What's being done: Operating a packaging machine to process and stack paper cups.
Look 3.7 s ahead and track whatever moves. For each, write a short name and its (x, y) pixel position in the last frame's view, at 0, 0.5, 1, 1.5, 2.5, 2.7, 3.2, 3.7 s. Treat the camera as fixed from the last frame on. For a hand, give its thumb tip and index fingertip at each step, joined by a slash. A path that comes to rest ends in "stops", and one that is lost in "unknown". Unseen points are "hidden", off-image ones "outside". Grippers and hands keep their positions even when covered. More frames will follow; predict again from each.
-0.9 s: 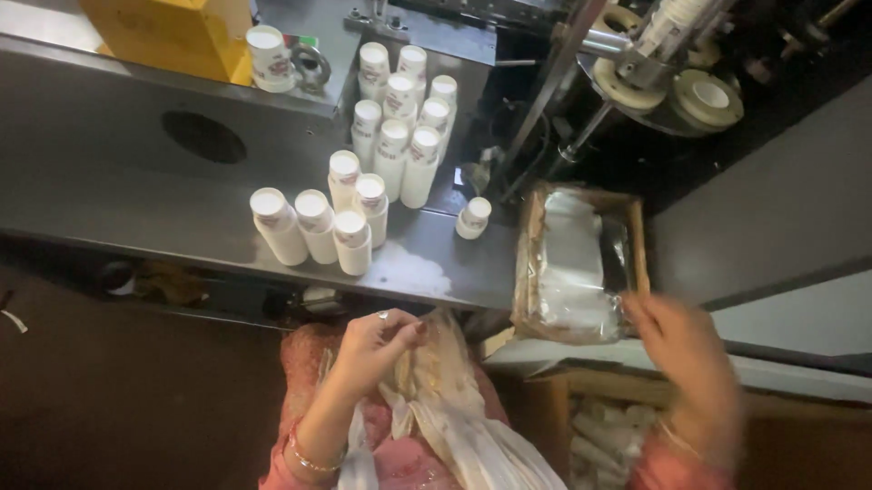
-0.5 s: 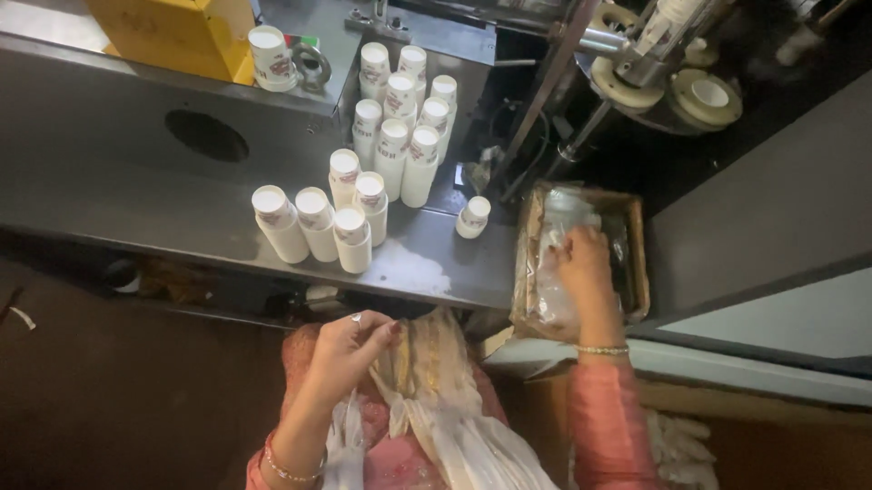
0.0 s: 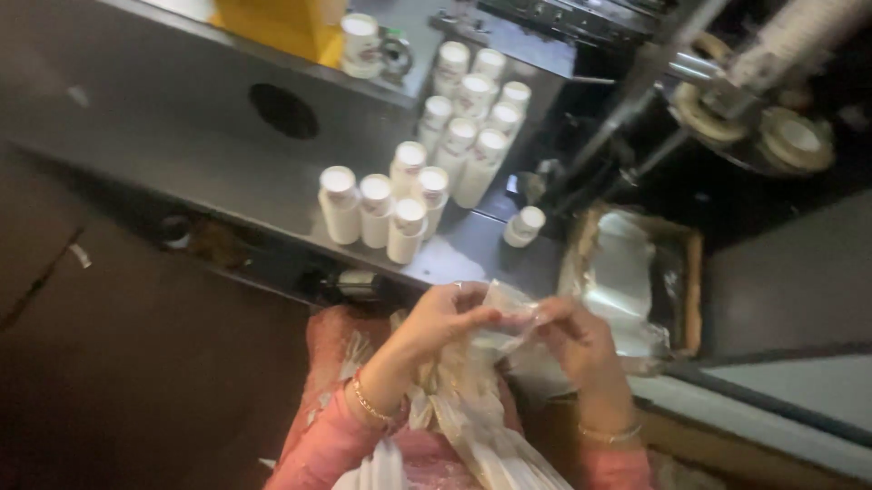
clear plastic sleeve: (520, 343) (436, 371) (433, 354) (427, 236) (468, 380) (494, 377) hidden hidden
stack of white paper cups: (406, 231) (406, 231) (406, 231) (415, 232) (468, 383) (489, 380) hidden hidden
left hand: (491, 309)/(492, 302) (438, 297)/(443, 286) (437, 311)/(431, 310) (396, 221)/(399, 220) (487, 350)/(490, 325) (493, 351)/(498, 336) (338, 218)/(321, 206) (359, 234)/(346, 213)
right hand: (544, 327)/(544, 322) (463, 308)/(464, 305) (434, 279)/(434, 281) (439, 206)/(438, 202) (506, 313)/(505, 309) (543, 368)/(534, 359) (592, 348)/(581, 330) (385, 240)/(399, 219)

